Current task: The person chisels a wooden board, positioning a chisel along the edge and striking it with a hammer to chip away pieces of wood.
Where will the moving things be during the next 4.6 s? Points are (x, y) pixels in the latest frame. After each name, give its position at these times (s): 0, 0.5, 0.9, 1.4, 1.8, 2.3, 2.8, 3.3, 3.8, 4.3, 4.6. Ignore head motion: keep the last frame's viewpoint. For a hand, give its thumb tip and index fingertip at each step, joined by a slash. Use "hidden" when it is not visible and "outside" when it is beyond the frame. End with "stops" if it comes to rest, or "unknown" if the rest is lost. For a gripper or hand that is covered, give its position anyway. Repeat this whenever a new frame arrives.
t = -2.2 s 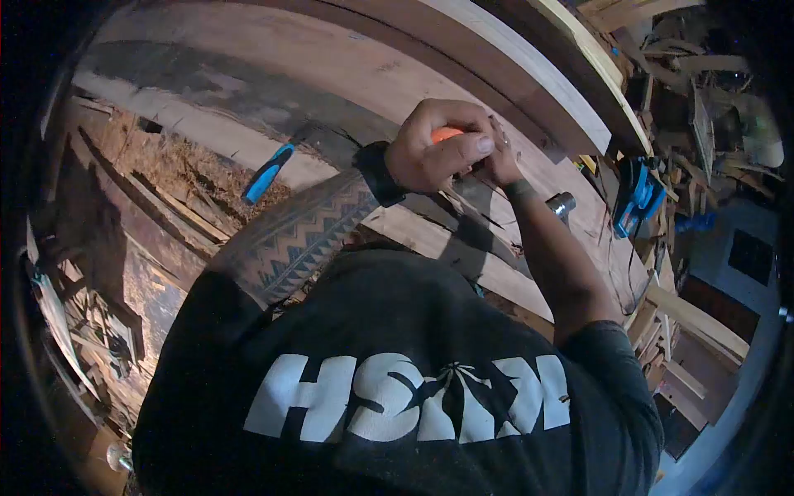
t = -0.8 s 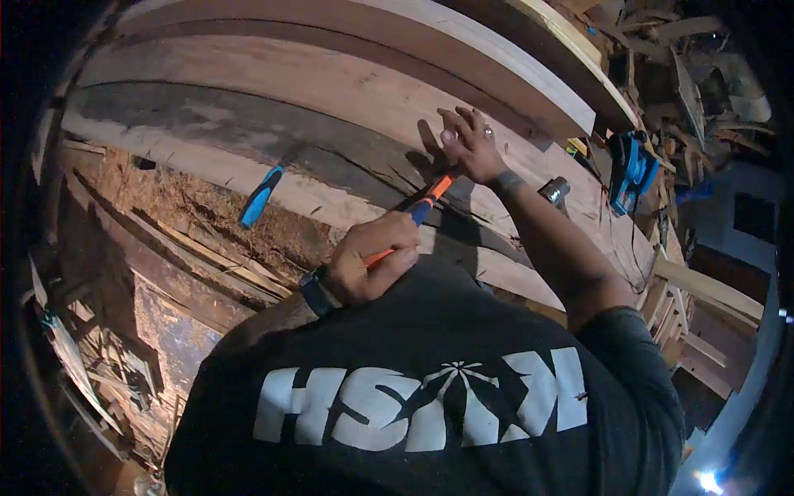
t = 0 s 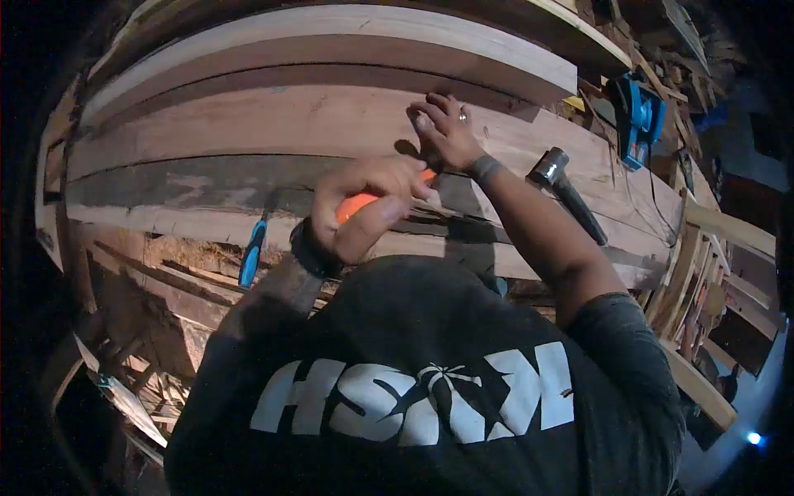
orange and blue claw hammer: (403, 188) (356, 217) (382, 222) (419, 203) (423, 207) (404, 190) (401, 189) (399, 178) (397, 175) (398, 218) (388, 251)
left hand: (389, 203)/(400, 208) (339, 183)/(348, 197) (345, 162)/(353, 181) (328, 154)/(337, 167) (334, 153)/(343, 169) (361, 102)/(364, 123) (362, 100)/(362, 119) (360, 73)/(358, 92) (352, 74)/(349, 95) (348, 171)/(346, 181) (333, 288)/(333, 287)
right hand: (420, 124)/(418, 105) (457, 120)/(446, 120) (487, 233)/(489, 214) (452, 232)/(462, 215) (461, 247)/(467, 221) (448, 223)/(457, 211) (439, 216)/(447, 210) (430, 224)/(439, 213) (431, 211)/(440, 211) (545, 212)/(554, 202) (479, 199)/(485, 180)

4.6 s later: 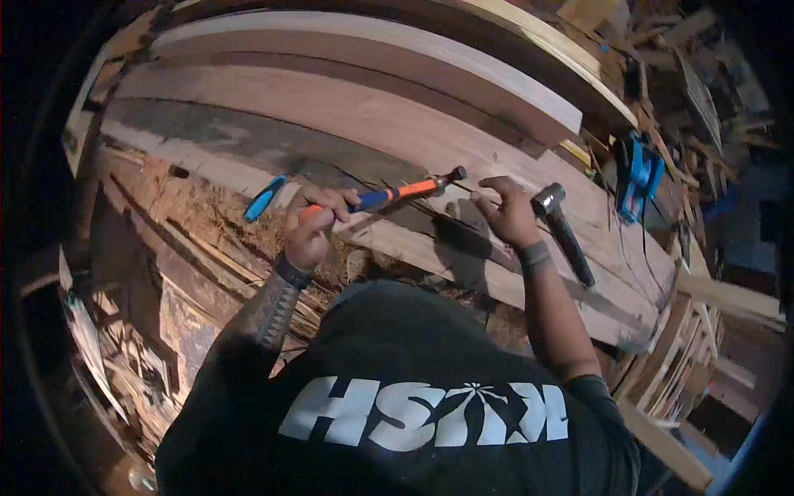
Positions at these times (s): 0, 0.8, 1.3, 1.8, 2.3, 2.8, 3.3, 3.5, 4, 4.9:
orange and blue claw hammer: (391, 195) (421, 235) (400, 223) (426, 216) (337, 296) (254, 271) (237, 255) (247, 290) (237, 322) (267, 328)
blue-handled chisel: (269, 193) (269, 193) (269, 193) (274, 191) (274, 193) (288, 202) (293, 202) (293, 200) (292, 196) (279, 186)
left hand: (334, 212)/(334, 213) (415, 305)/(415, 281) (237, 196)/(242, 175) (256, 220)/(264, 209) (267, 219)/(266, 208) (273, 208)/(279, 204) (275, 208)/(281, 206) (271, 213)/(280, 209) (269, 236)/(277, 226) (255, 232)/(263, 223)
right hand: (477, 197)/(486, 185) (425, 270)/(415, 227) (391, 207)/(395, 209) (424, 247)/(420, 228) (312, 292)/(323, 288) (246, 258)/(250, 266) (233, 243)/(233, 253) (237, 268)/(244, 275) (230, 311)/(227, 315) (256, 318)/(256, 326)

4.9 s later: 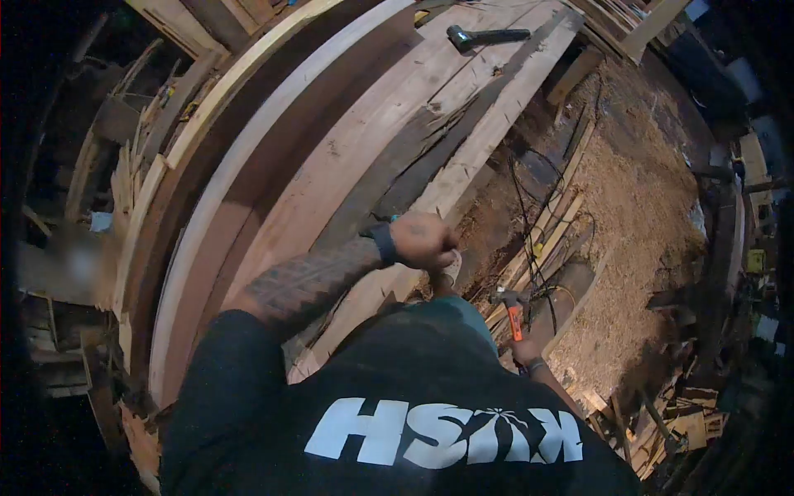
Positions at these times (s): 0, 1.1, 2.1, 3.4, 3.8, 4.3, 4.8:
orange and blue claw hammer: (517, 335) (448, 155) (441, 152) (569, 295) (509, 271) (504, 272) (493, 262)
blue-handled chisel: (404, 226) (397, 216) (350, 170) (419, 201) (417, 206) (418, 208) (423, 213)
left hand: (450, 256)/(441, 249) (445, 259)/(435, 254) (365, 233)/(352, 217) (446, 213)/(438, 201) (443, 215)/(435, 203) (443, 216)/(433, 203) (442, 221)/(439, 209)
right hand: (505, 344)/(512, 347) (434, 160)/(445, 163) (429, 163)/(438, 163) (567, 306)/(543, 306) (502, 276)/(502, 286) (505, 268)/(498, 278) (478, 282)/(490, 276)

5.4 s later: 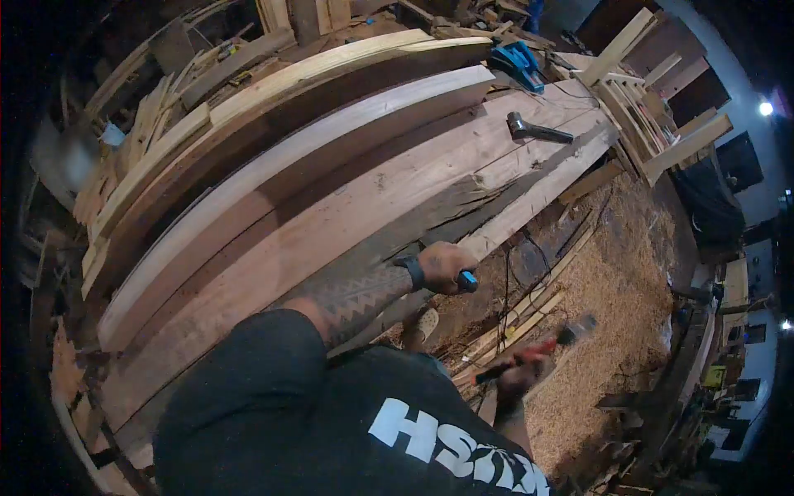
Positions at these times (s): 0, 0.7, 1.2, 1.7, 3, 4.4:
orange and blue claw hammer: (536, 352) (511, 365) (495, 389) (520, 376) (512, 348) (572, 388)
blue-handled chisel: (450, 268) (445, 272) (442, 276) (433, 206) (471, 256) (466, 252)
left hand: (467, 287)/(464, 273) (471, 324)/(469, 311) (468, 319)/(474, 314) (460, 171)/(447, 170) (490, 273)/(484, 263) (484, 266)/(475, 259)
right hand: (531, 351)/(527, 345) (512, 364)/(501, 367) (490, 387)/(484, 395) (506, 378)/(510, 372) (502, 353)/(492, 359) (551, 373)/(533, 377)

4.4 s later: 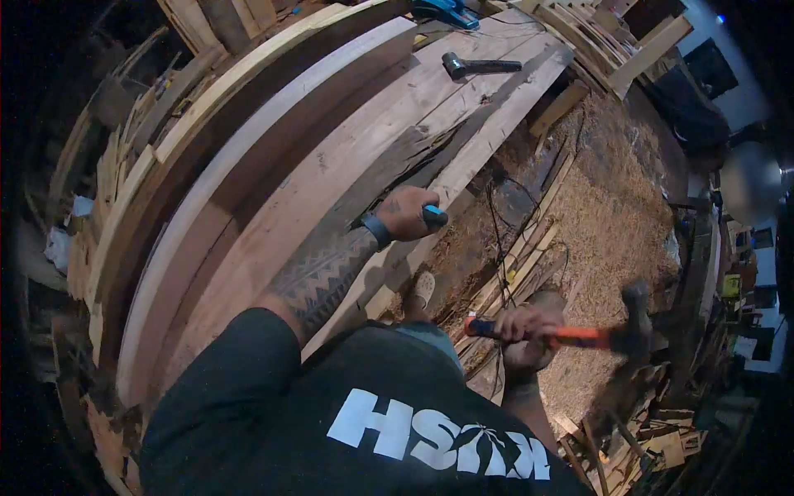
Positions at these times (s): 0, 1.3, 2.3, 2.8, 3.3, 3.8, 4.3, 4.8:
orange and blue claw hammer: (564, 335) (493, 385) (478, 407) (470, 418) (472, 422) (461, 431) (479, 403) (457, 377)
blue-handled chisel: (416, 208) (414, 225) (402, 235) (373, 234) (440, 156) (378, 225) (402, 156) (363, 279)
left hand: (438, 218)/(427, 213) (458, 258)/(460, 248) (424, 253)/(422, 242) (381, 275)/(384, 266) (468, 172)/(448, 154) (399, 230)/(383, 221) (443, 156)/(424, 156) (392, 295)/(394, 280)
right hand: (535, 322)/(517, 329) (482, 395)/(491, 404) (459, 433)/(468, 433) (454, 422)/(463, 429) (458, 428)/(469, 431) (452, 441)/(464, 443) (465, 405)/(468, 413) (443, 386)/(460, 385)

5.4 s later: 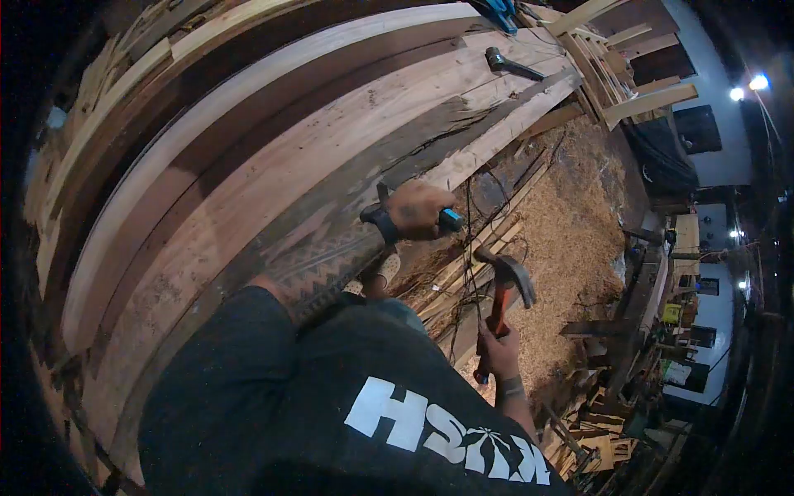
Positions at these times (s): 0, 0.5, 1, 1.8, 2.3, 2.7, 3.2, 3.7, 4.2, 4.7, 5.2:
orange and blue claw hammer: (496, 312) (505, 298) (580, 330) (602, 328) (611, 326) (517, 285) (498, 282) (482, 288) (458, 370) (458, 337) (463, 341)
blue-handled chisel: (424, 210) (418, 198) (419, 186) (415, 185) (415, 188) (413, 187) (413, 187) (414, 187) (422, 200) (416, 206) (396, 143)
left hand: (447, 223)/(443, 211) (447, 208)/(437, 201) (445, 193)/(434, 187) (442, 187)/(433, 181) (442, 192)/(433, 185) (441, 191)/(432, 184) (441, 193)/(429, 185) (444, 196)/(430, 187) (471, 231)/(457, 219) (456, 249)/(449, 245) (408, 131)/(402, 139)
right hand: (479, 324)/(481, 329) (479, 312)/(476, 313) (554, 344)/(556, 325) (577, 336)/(588, 312) (584, 312)/(571, 318) (501, 297)/(503, 304) (475, 295)/(478, 299) (451, 283)/(456, 274) (446, 378)/(449, 383) (448, 344)/(456, 348) (453, 349)/(463, 352)

